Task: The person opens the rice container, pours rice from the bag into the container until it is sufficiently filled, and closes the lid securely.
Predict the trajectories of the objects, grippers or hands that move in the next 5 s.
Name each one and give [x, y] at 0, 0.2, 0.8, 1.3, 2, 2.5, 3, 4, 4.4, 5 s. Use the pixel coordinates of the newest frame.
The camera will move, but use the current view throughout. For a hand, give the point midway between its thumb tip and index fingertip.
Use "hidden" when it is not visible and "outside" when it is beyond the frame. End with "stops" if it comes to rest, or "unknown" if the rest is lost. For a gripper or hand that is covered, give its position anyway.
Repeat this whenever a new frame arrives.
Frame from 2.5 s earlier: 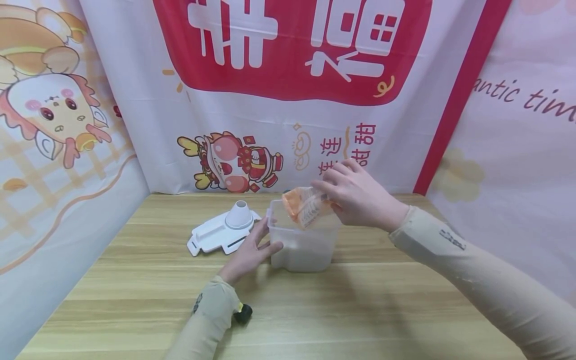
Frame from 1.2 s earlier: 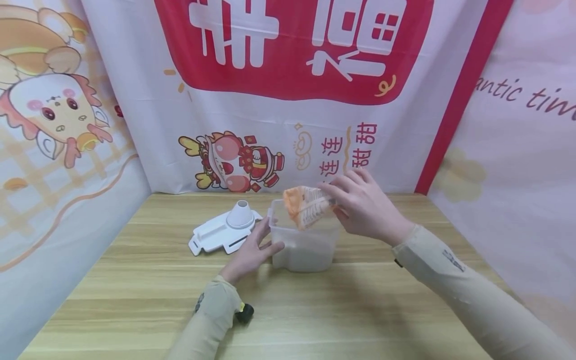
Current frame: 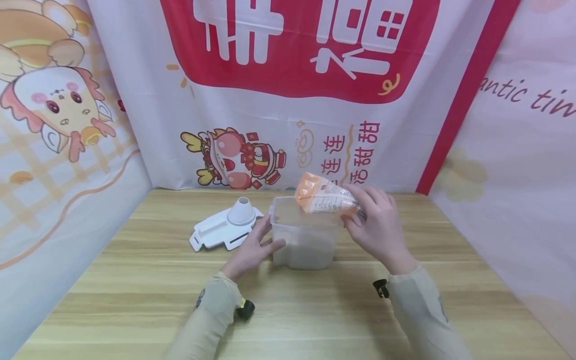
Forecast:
orange and clear rice bag: [326, 198] [324, 199] [330, 196] [356, 195] [379, 196] [394, 203] [406, 207] [408, 212] [407, 219] [405, 228]
right hand: [338, 201] [338, 201] [348, 203] [366, 207] [390, 210] [403, 215] [415, 217] [419, 223] [421, 229] [420, 234]

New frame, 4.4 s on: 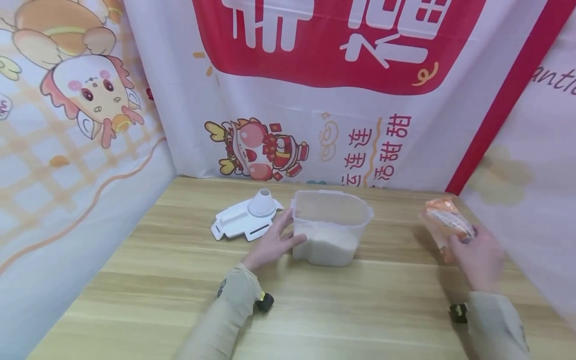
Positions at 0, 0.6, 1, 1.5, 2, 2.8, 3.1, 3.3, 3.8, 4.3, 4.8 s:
orange and clear rice bag: [445, 224] [442, 233] [439, 231] [455, 243] stops
left hand: [296, 220] [296, 220] [296, 220] [297, 220] [296, 220] [297, 220] [297, 220] [297, 220] [297, 219] [296, 221] [282, 214]
right hand: [453, 233] [452, 238] [449, 238] [435, 210] [378, 221] [354, 223] [350, 221] [347, 222] stops

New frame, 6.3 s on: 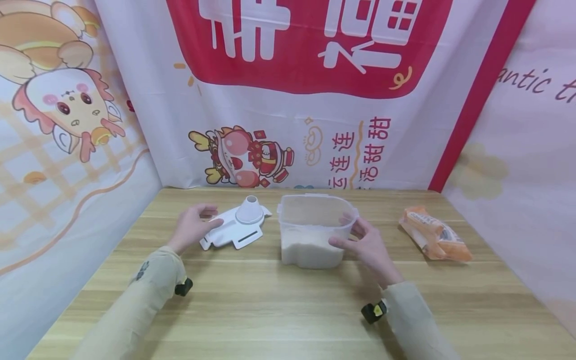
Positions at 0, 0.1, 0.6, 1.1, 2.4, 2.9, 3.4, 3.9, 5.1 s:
white container lid with spout: [235, 225] [235, 225] [235, 225] [235, 225] [238, 224] [236, 223] [232, 223] [235, 215] [241, 201]
left hand: [217, 213] [217, 213] [217, 213] [217, 216] [223, 219] [223, 220] [218, 217] [220, 211] [222, 199]

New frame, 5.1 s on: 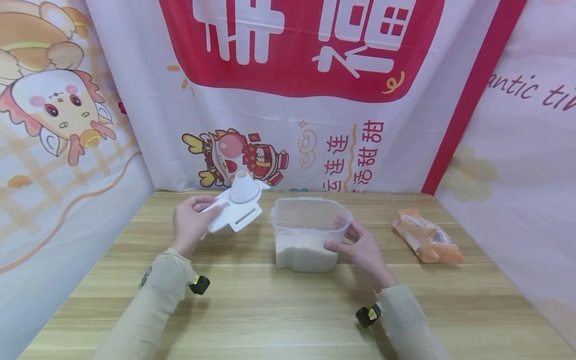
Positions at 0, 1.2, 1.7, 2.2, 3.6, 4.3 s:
white container lid with spout: [234, 205] [255, 189] [272, 187] [290, 190] [313, 206] [316, 212]
left hand: [216, 203] [235, 186] [248, 182] [265, 183] [292, 194] [296, 198]

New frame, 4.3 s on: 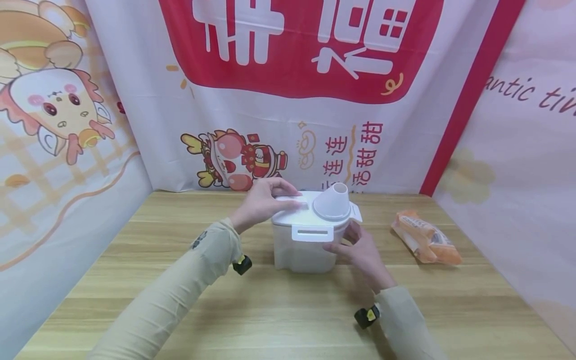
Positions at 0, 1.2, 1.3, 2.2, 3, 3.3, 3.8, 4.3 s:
left hand: [295, 199] [294, 201] [294, 202] [294, 202] [294, 202] [294, 202] [288, 186] [265, 203]

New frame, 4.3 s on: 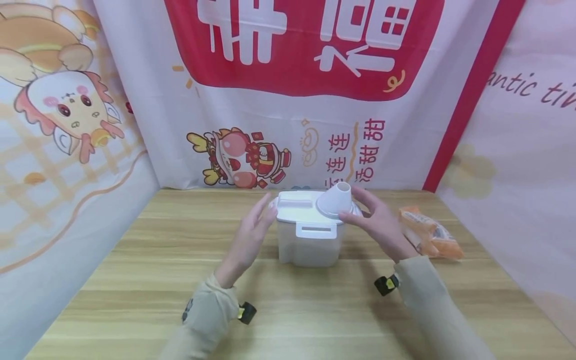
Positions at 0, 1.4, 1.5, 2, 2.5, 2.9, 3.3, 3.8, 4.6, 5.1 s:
left hand: [269, 199] [271, 212] [270, 212] [266, 212] [268, 214] stops

